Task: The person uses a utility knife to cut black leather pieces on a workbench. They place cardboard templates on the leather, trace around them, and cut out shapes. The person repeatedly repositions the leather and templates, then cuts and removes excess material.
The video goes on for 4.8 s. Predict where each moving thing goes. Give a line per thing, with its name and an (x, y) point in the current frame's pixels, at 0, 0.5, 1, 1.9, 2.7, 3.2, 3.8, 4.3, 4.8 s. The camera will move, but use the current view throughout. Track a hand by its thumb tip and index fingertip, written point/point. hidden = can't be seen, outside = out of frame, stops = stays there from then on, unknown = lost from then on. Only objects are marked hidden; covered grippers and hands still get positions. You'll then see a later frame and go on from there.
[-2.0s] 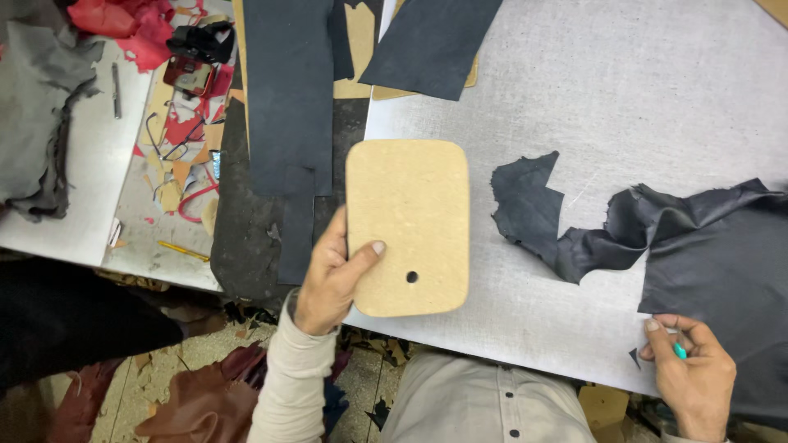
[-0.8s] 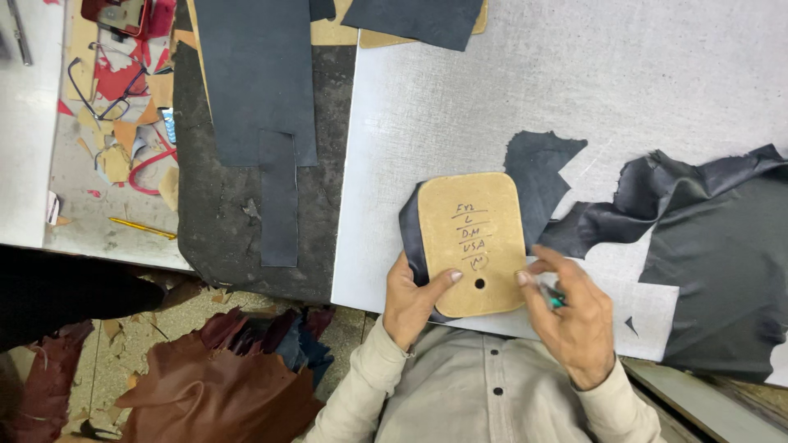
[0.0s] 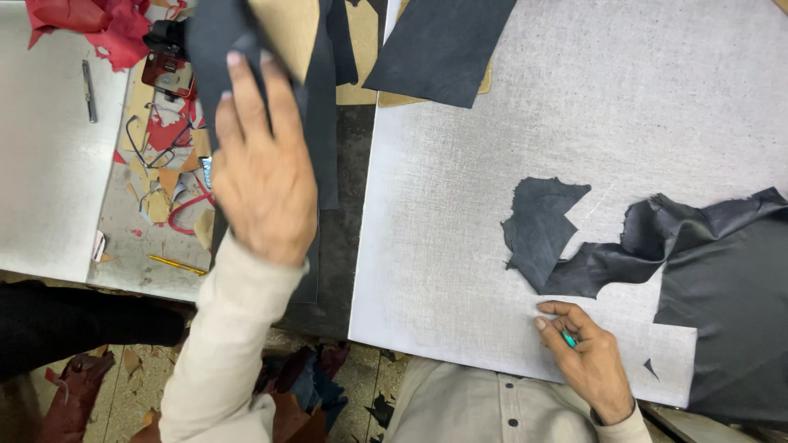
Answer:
rounded rectangular cardboard template: (283, 34) (286, 85) (290, 85) (297, 84) stops
rounded black leather cutout: (234, 62) (291, 103) (309, 106) stops
large ragged black leather hide: (714, 271) (714, 271) outside outside (648, 274) (651, 269) (652, 265) (603, 239) (614, 259)
teal-handled utility knife: (566, 336) (565, 342) outside outside outside outside (770, 347) hidden hidden
left hand: (273, 138)/(263, 84) (381, 147)/(315, 91) (681, 261)/(670, 202) (520, 202)/(503, 228) (625, 291)/(606, 224) outside (661, 263)/(634, 178) (547, 326)/(535, 256) (496, 350)/(493, 297)
right hand: (541, 326)/(543, 308) (537, 329)/(540, 309) outside outside outside outside (731, 339)/(787, 305) unknown

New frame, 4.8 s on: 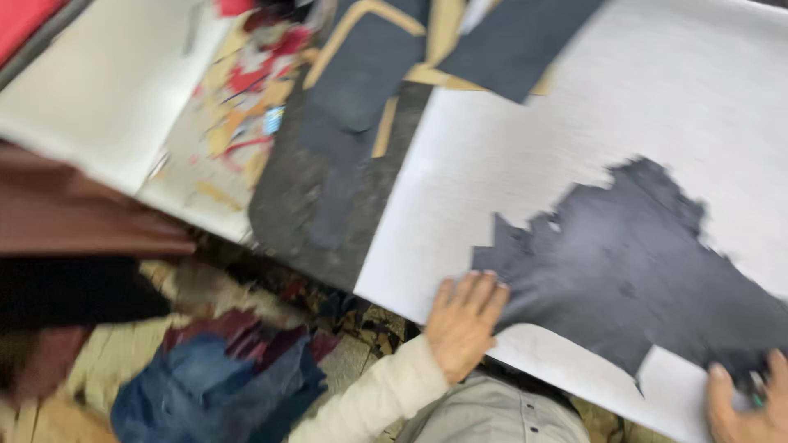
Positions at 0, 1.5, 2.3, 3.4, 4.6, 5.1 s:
large ragged black leather hide: (622, 271) (629, 279) (657, 294) (639, 286) (645, 318) (674, 321)
teal-handled utility knife: hidden (747, 432) (762, 436) (767, 408) outside outside
left hand: (487, 341)/(495, 288) (470, 295)/(465, 291) (450, 347)/(447, 351) (498, 295)/(485, 298) outside (693, 411)/(707, 323)

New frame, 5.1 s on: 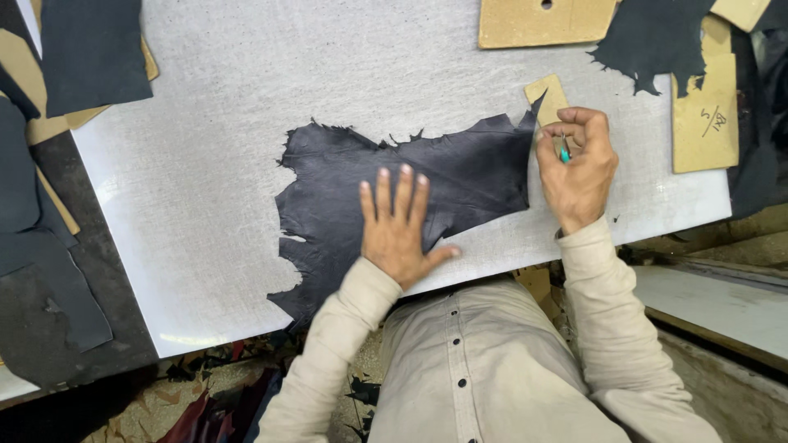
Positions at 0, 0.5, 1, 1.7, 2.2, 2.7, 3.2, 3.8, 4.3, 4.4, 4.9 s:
teal-handled utility knife: (564, 153) (473, 277) (494, 290) (515, 191) (449, 189) (455, 217) (527, 270) (657, 133) outside outside outside
large curved cardboard template with hole: (544, 18) (544, 18) (544, 18) (544, 18) (544, 18) (544, 18) (544, 18) (544, 18) (544, 18) outside outside
dark grey ragged leather scrap: (653, 39) (653, 39) (653, 39) (653, 39) (653, 39) (653, 39) (653, 39) (653, 39) (653, 39) outside (658, 43)
left hand: (458, 247)/(423, 175) (391, 272)/(395, 259) (418, 306)/(404, 269) (446, 304)/(416, 261) (375, 342)/(365, 337) (265, 324)/(237, 293) (431, 227)/(380, 161) (496, 200)/(456, 136) (540, 154)/(502, 87) (578, 110)/(554, 32) outside
right hand: (533, 128)/(552, 112) (449, 268)/(455, 253) (473, 270)/(479, 254) (484, 195)/(512, 139) (426, 208)/(430, 148) (425, 220)/(451, 170) (508, 248)/(535, 221) (633, 123)/(662, 94) outside outside (747, 12)/outside

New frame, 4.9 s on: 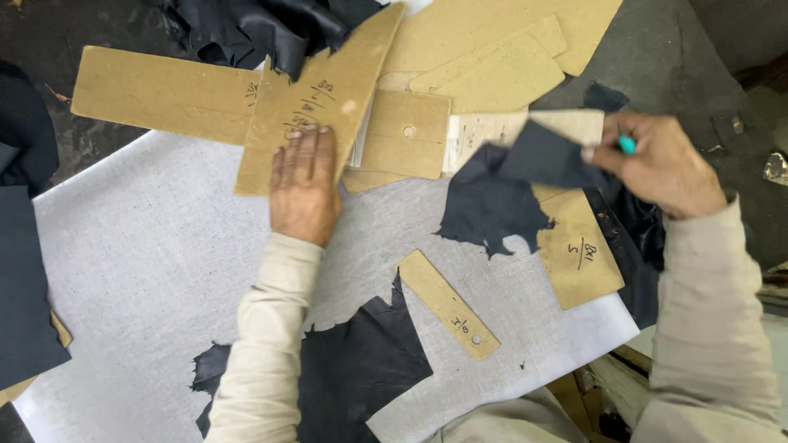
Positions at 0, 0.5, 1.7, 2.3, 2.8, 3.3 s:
teal-handled utility knife: (625, 144) (603, 94) (541, 138) (641, 87) (578, 237) (490, 362)
large curved cardboard template with hole: (314, 113) (313, 118) (345, 201) (310, 176) (354, 190) (354, 190)
dark grey ragged leather scrap: (517, 182) (532, 201) (546, 194) stops
pale rounded cardboard template: hidden hidden (451, 125) (540, 52) (530, 69) (530, 69)
left hand: (329, 160)/(328, 114) (330, 186)/(312, 149) (348, 284)/(327, 240) (309, 268)/(295, 236) (451, 356)/(443, 319) outside
right hand: (579, 150)/(580, 134) (567, 97)/(590, 75) (508, 139)/(538, 108) (599, 69)/(609, 83) (545, 221)/(554, 194) (461, 355)/(456, 327)

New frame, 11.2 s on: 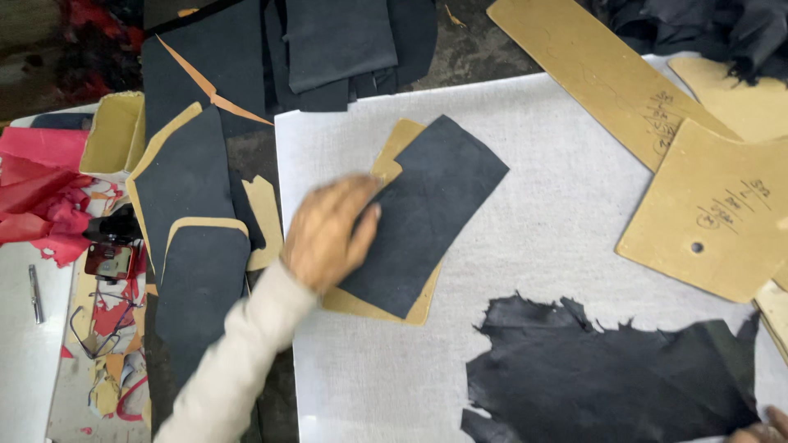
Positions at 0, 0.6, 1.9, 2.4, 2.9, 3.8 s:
large ragged black leather hide: (597, 381) (561, 382) (568, 347) (572, 364) (551, 361) (511, 373)
teal-handled utility knife: hidden outside (769, 433) outside outside (751, 418)
long dark leather panel: (419, 215) (419, 269) stops
notched cardboard panel template: (400, 265) (384, 321) stops
left hand: (373, 212)/(375, 182) outside outside outside outside outside/(669, 400)
right hand: (740, 422)/(742, 399) (775, 438)/(781, 417) (735, 413)/(760, 396) (759, 437)/(769, 420) (767, 398)/outside (726, 395)/(742, 398)

